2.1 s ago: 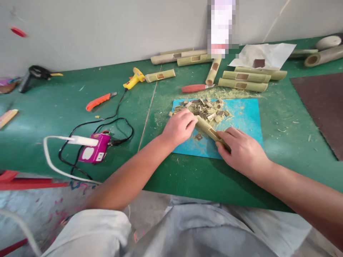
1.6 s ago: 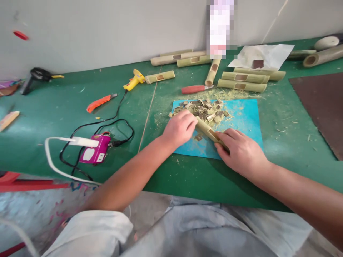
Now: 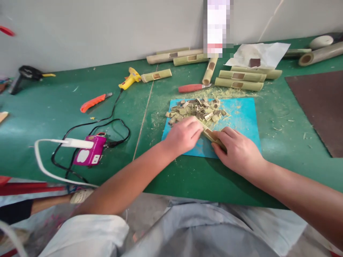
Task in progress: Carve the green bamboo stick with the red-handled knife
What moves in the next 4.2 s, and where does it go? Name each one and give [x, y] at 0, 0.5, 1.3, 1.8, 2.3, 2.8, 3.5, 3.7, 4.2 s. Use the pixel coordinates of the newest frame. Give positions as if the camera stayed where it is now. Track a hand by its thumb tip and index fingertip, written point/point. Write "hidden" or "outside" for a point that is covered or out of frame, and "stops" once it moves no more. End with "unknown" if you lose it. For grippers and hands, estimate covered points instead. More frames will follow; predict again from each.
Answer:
left hand: [202, 127]/[200, 132] [197, 124]/[194, 130] [195, 122]/[193, 128] [196, 123]/[194, 128] [196, 123]/[194, 128] [204, 130]/[201, 134] [194, 119]/[192, 122] [193, 117]/[192, 122] [191, 120]/[191, 115]
right hand: [214, 142]/[212, 137] [214, 142]/[212, 138] [214, 142]/[212, 138] [214, 142]/[212, 135] [214, 142]/[212, 135] [215, 143]/[213, 136] [214, 142]/[211, 135] [215, 141]/[212, 134] [226, 139]/[220, 133]

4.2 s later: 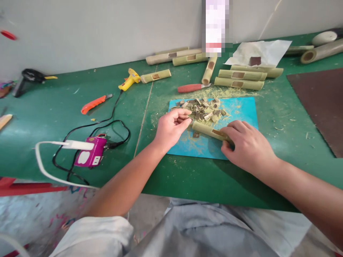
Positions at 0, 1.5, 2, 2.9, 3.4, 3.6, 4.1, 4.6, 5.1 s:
green bamboo tube with cut-out slot: [215, 133] [224, 135] stops
small folded piece of brown sandpaper: [185, 119] [188, 131] hidden hidden hidden [191, 130] [190, 135] [188, 137] [188, 137]
left hand: [190, 120]/[190, 116] [196, 132]/[198, 133] [197, 134]/[199, 134] [197, 133]/[199, 137] [196, 129]/[197, 132] [196, 130]/[199, 130] [200, 137]/[200, 137] stops
right hand: [226, 139]/[221, 134] [212, 136]/[212, 133] stops

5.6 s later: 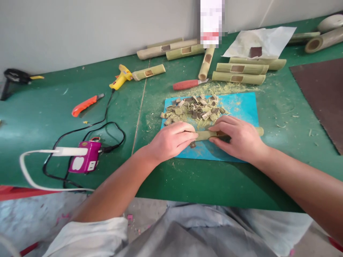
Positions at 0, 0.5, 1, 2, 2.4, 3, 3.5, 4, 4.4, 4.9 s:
left hand: [195, 138]/[199, 137] [195, 137]/[199, 138] [194, 130]/[199, 128] [194, 138]/[195, 139] [197, 138]/[196, 142] [195, 137]/[195, 142] [197, 138]/[193, 143] [196, 137]/[193, 142] [196, 137]/[194, 142] [198, 134]/[194, 141]

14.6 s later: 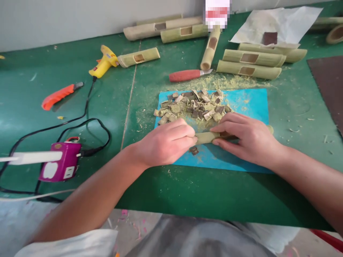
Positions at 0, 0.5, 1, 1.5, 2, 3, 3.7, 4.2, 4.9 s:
green bamboo tube with cut-out slot: [229, 135] [232, 131] [231, 133] [231, 134] [231, 134] [231, 134] [232, 134] [233, 134] [238, 135]
small folded piece of brown sandpaper: hidden hidden hidden hidden [185, 141] [186, 142] [193, 141] [193, 137] [209, 150]
left hand: [196, 141]/[195, 146] [194, 141]/[197, 141] [193, 143]/[201, 142] [195, 143]/[200, 142] [193, 144]/[200, 142] [197, 145]/[199, 142] [198, 146]/[195, 141] [202, 142]/[200, 137] [209, 156]/[207, 150]
right hand: [214, 138]/[212, 134] [218, 140]/[211, 131] [216, 143]/[211, 135] [216, 142]/[210, 133] [215, 141]/[209, 133] [216, 141]/[209, 133] [216, 141]/[210, 133] [214, 145]/[208, 126] [218, 150]/[216, 150]

